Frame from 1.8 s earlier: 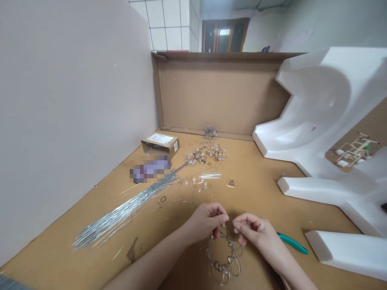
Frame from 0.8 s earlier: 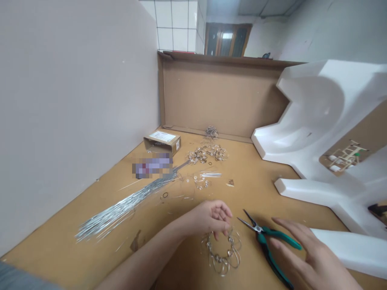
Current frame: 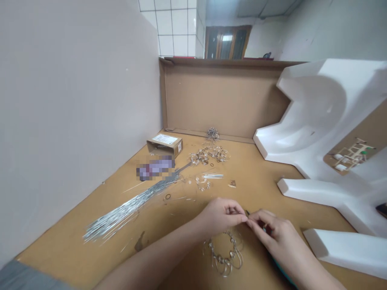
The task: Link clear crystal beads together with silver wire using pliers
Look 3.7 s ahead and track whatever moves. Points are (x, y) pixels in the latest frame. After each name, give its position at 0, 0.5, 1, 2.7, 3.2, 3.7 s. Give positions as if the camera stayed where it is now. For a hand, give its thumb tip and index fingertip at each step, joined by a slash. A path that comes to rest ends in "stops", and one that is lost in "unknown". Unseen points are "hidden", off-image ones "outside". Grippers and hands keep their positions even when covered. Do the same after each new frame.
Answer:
green-handled needle-nose pliers: (277, 261) (268, 236) (283, 227) (302, 231) hidden hidden
short piece of silver wire: (247, 220) (251, 211) (250, 207) (254, 212) (257, 210) (252, 206)
left hand: (247, 218)/(246, 221) (250, 204)/(244, 206) (251, 202)/(243, 204) (255, 213)/(247, 213) (254, 211)/(248, 215) (247, 209)/(236, 216)
right hand: (248, 220)/(248, 228) (283, 265)/(273, 229) (291, 242)/(281, 234) (325, 231)/(304, 217) unknown

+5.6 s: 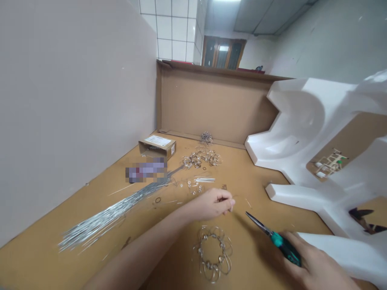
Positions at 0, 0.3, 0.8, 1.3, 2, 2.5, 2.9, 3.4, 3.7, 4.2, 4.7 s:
ring of crystal beads and wire loops: (213, 252) (213, 252) (213, 252) (213, 252) (213, 252) (218, 258) (219, 256) (218, 265) (219, 265) (220, 272) (220, 270)
green-handled needle-nose pliers: (277, 239) (264, 240) (263, 254) stops
short piece of silver wire: (238, 198) (240, 210) (247, 228) (235, 232) (234, 232) (233, 225) (230, 224) (226, 231) (225, 234) hidden hidden
left hand: (234, 202)/(230, 212) (240, 210)/(236, 219) (243, 235)/(234, 241) (232, 233)/(226, 238) (234, 242)/(228, 232) (225, 251)/(230, 249) (218, 232)/(215, 234) (217, 240)/(219, 240) (219, 247)/(221, 243) stops
right hand: (281, 245)/(280, 248) (264, 246)/(270, 243) (260, 223)/(250, 219) (239, 235)/(237, 238) (235, 231)/(233, 240) (239, 225)/(231, 223) (235, 225)/(230, 225) (235, 238)/(227, 231) (231, 238)/(225, 241) (230, 248)/(228, 252) (230, 247)/(227, 252)

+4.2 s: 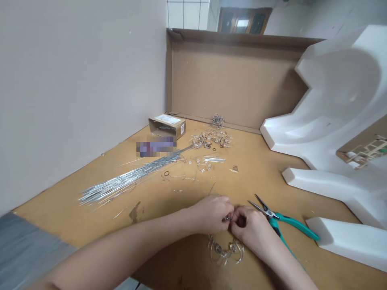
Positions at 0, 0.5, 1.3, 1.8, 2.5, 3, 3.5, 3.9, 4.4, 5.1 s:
ring of crystal beads and wire loops: (225, 243) (225, 242) (227, 235) (227, 236) (228, 236) (224, 235) (223, 225) (224, 223) (232, 222) (231, 223)
left hand: (228, 222)/(227, 222) (227, 220)/(229, 219) (231, 208)/(226, 214) (230, 207)/(227, 213) (230, 210)/(234, 210) (235, 209)/(231, 211) (229, 199)/(228, 204) (225, 199)/(230, 199) (226, 203)/(232, 204) (229, 201)/(235, 203)
right hand: (237, 223)/(234, 226) (237, 222)/(234, 226) (249, 208)/(247, 210) (238, 213)/(236, 220) (239, 210)/(239, 219) (240, 205)/(238, 202) (234, 225)/(240, 224) (240, 221)/(238, 213) (248, 217)/(241, 211) (246, 214)/(243, 216)

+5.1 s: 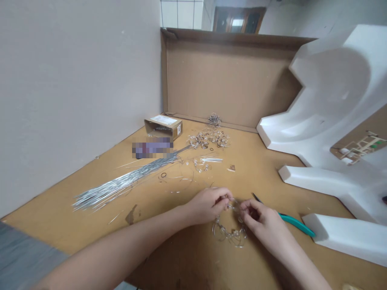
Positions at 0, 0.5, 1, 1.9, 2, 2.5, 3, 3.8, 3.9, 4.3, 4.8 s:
ring of crystal beads and wire loops: (229, 223) (232, 219) (234, 221) (236, 227) (236, 227) (232, 226) stops
right hand: (244, 214)/(241, 215) (245, 205)/(242, 209) (244, 208)/(244, 207) (243, 211)/(238, 211) (242, 211)/(239, 212) (241, 214)/(236, 210) (247, 238)/(235, 208) stops

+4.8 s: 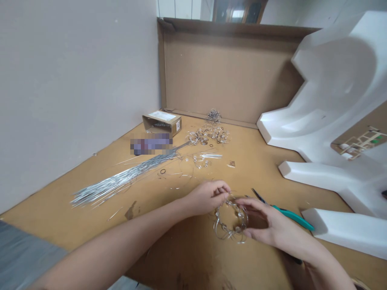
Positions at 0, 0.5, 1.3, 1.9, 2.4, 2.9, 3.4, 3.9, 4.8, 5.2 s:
ring of crystal beads and wire loops: (230, 220) (230, 220) (230, 220) (230, 220) (230, 220) (231, 229) (231, 234) (227, 235) (228, 229) (229, 230)
left hand: (228, 197)/(231, 196) (228, 196)/(230, 196) (228, 197)/(231, 196) (227, 196)/(230, 196) (228, 197)/(231, 196) (229, 200)/(234, 200) (229, 205)/(233, 207) (227, 212)/(228, 212) (231, 198)/(231, 210) (233, 201)/(234, 210)
right hand: (245, 231)/(236, 204) (245, 230)/(235, 204) (244, 230)/(235, 204) (244, 231)/(236, 204) (245, 231)/(235, 204) (240, 214)/(234, 209) (241, 212)/(238, 215) (240, 214)/(236, 216) (241, 214)/(237, 215) (241, 213)/(240, 216)

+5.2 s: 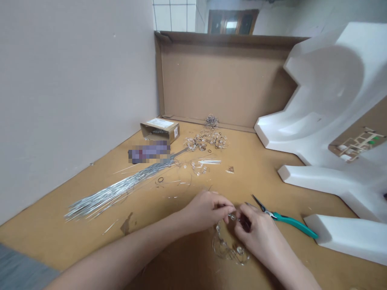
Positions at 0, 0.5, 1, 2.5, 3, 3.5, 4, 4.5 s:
ring of crystal beads and wire loops: (230, 241) (230, 232) (230, 233) (232, 229) (229, 237) (232, 237) stops
left hand: (233, 209)/(235, 219) (232, 195)/(231, 203) (232, 204)/(232, 213) (229, 202)/(228, 215) (233, 201)/(229, 211) (238, 206)/(233, 214) (244, 210)/(241, 211) (241, 214)/(237, 219)
right hand: (242, 222)/(241, 225) (244, 218)/(242, 220) (244, 215)/(243, 220) (247, 217)/(247, 222) (242, 220)/(240, 222) (235, 217)/(234, 233) (234, 223)/(232, 230) (246, 212)/(242, 214)

